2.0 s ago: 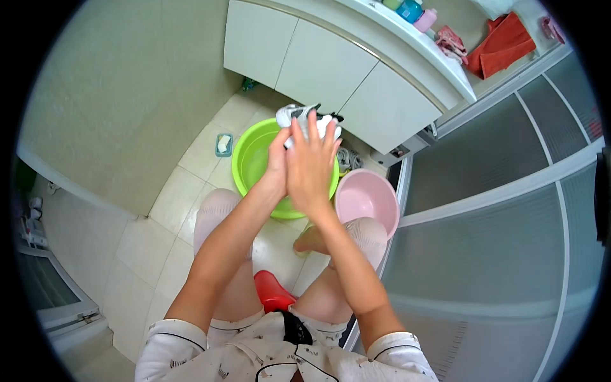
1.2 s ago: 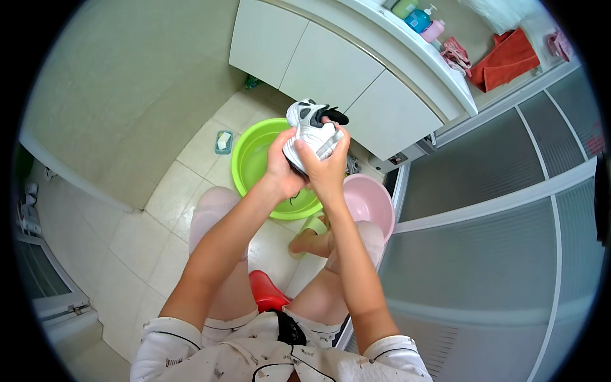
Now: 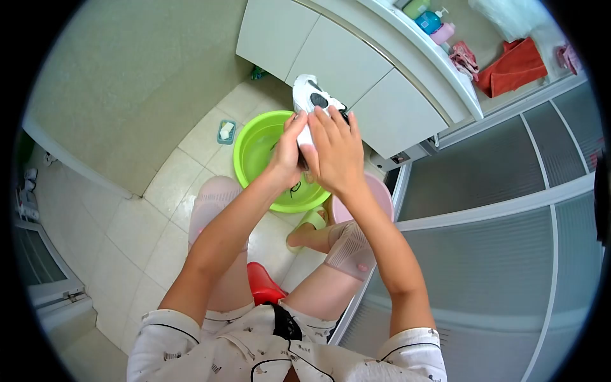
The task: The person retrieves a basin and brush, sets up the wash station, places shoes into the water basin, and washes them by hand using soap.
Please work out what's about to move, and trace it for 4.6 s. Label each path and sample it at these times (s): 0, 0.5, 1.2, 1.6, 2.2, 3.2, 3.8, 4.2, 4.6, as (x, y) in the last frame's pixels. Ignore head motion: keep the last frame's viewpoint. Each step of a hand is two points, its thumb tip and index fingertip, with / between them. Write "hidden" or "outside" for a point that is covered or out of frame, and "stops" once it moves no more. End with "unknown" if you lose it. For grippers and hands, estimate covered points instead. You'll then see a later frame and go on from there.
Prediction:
white and black sneaker: (313, 115) (336, 130) (341, 137) (343, 143) (346, 154) (345, 144) (352, 142) (358, 147) (348, 152)
left hand: (300, 111)/(322, 114) (322, 127)/(325, 112) (312, 125)/(339, 135) (315, 131)/(341, 144) (319, 137)/(346, 150) (312, 137)/(338, 135) (313, 147)/(337, 128) (328, 163)/(337, 129) (314, 153)/(337, 148)
right hand: (308, 146)/(314, 114) (338, 106)/(340, 86) (387, 113)/(387, 110) (373, 127)/(387, 113) (391, 123)/(393, 120) (313, 196)/(320, 178) (330, 209)/(333, 183) (360, 172)/(353, 163) (349, 210)/(359, 198)

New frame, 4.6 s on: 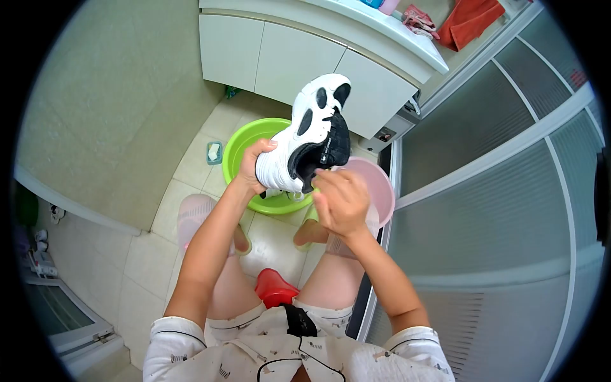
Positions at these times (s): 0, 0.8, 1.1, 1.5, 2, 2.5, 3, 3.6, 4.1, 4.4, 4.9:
white and black sneaker: (307, 136) (309, 140) (319, 147) (309, 146) (309, 137) (303, 127) (307, 138) (289, 116) (291, 111) (295, 112) (319, 150)
left hand: (273, 144)/(298, 135) (279, 148)/(299, 134) (298, 164)/(303, 136) (295, 165)/(299, 133) (275, 144)/(302, 138) (266, 135)/(292, 135) (284, 136)/(315, 145) (282, 131)/(273, 120) (280, 130)/(274, 117) (280, 128)/(275, 115) (310, 151)/(308, 132)
right hand: (315, 187)/(319, 172) (336, 135)/(335, 134) (316, 122)/(349, 101) (307, 110)/(347, 97) (341, 98)/(322, 98) (290, 141)/(318, 116) (326, 112)/(336, 98) (306, 121)/(324, 131) (303, 128)/(322, 132) (303, 146)/(318, 128) (314, 98)/(335, 81)

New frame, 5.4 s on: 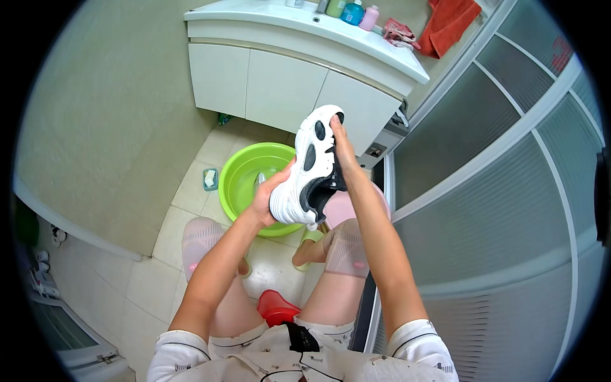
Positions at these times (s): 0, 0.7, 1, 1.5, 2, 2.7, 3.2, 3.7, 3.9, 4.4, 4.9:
white and black sneaker: (310, 167) (299, 155) (300, 154) (303, 159) (312, 166) (320, 160) (328, 158) (277, 141) (270, 148) (311, 163) (350, 200)
left hand: (289, 170)/(305, 159) (274, 163)/(299, 162) (273, 162)/(297, 161) (276, 168)/(300, 163) (285, 174)/(303, 159) (310, 199)/(310, 159) (305, 198)/(299, 147) (269, 156)/(268, 150) (255, 154)/(269, 150) (285, 161)/(304, 163) (289, 159)/(291, 165)
right hand: (335, 117)/(324, 121) (318, 176)/(335, 136) (322, 175)/(332, 141) (333, 168)/(330, 148) (328, 188)/(320, 172) (313, 157)/(347, 145) (367, 123)/(352, 124) (273, 148)/(290, 132) (263, 170)/(273, 146) (290, 170)/(306, 163) (348, 185)/(353, 188)

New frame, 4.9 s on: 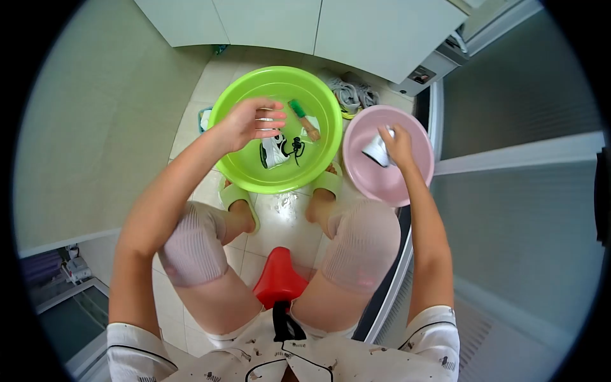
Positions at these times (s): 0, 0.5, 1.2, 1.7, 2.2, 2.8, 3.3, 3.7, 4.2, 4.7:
white and black sneaker: (273, 145) (269, 133) (268, 137) (273, 114) (267, 107) (221, 104) (183, 127) (178, 161) (168, 160) (163, 154)
left hand: (272, 103)/(280, 109) (264, 136)/(261, 136) (261, 145)/(252, 141) (255, 134)/(241, 116) (249, 127)/(234, 109) (205, 111)/(221, 107) (175, 142)/(184, 131) (172, 177)/(181, 169) (153, 177)/(166, 163) (148, 171)/(162, 155)
right hand: (378, 129)/(386, 132) (341, 133)/(346, 133) (276, 141)/(275, 146) (266, 131)/(259, 133) (260, 124)/(255, 127) (232, 108)/(230, 96) (178, 110)/(176, 107) (165, 139)/(166, 137) (198, 125)/(203, 115) (197, 126)/(199, 121)

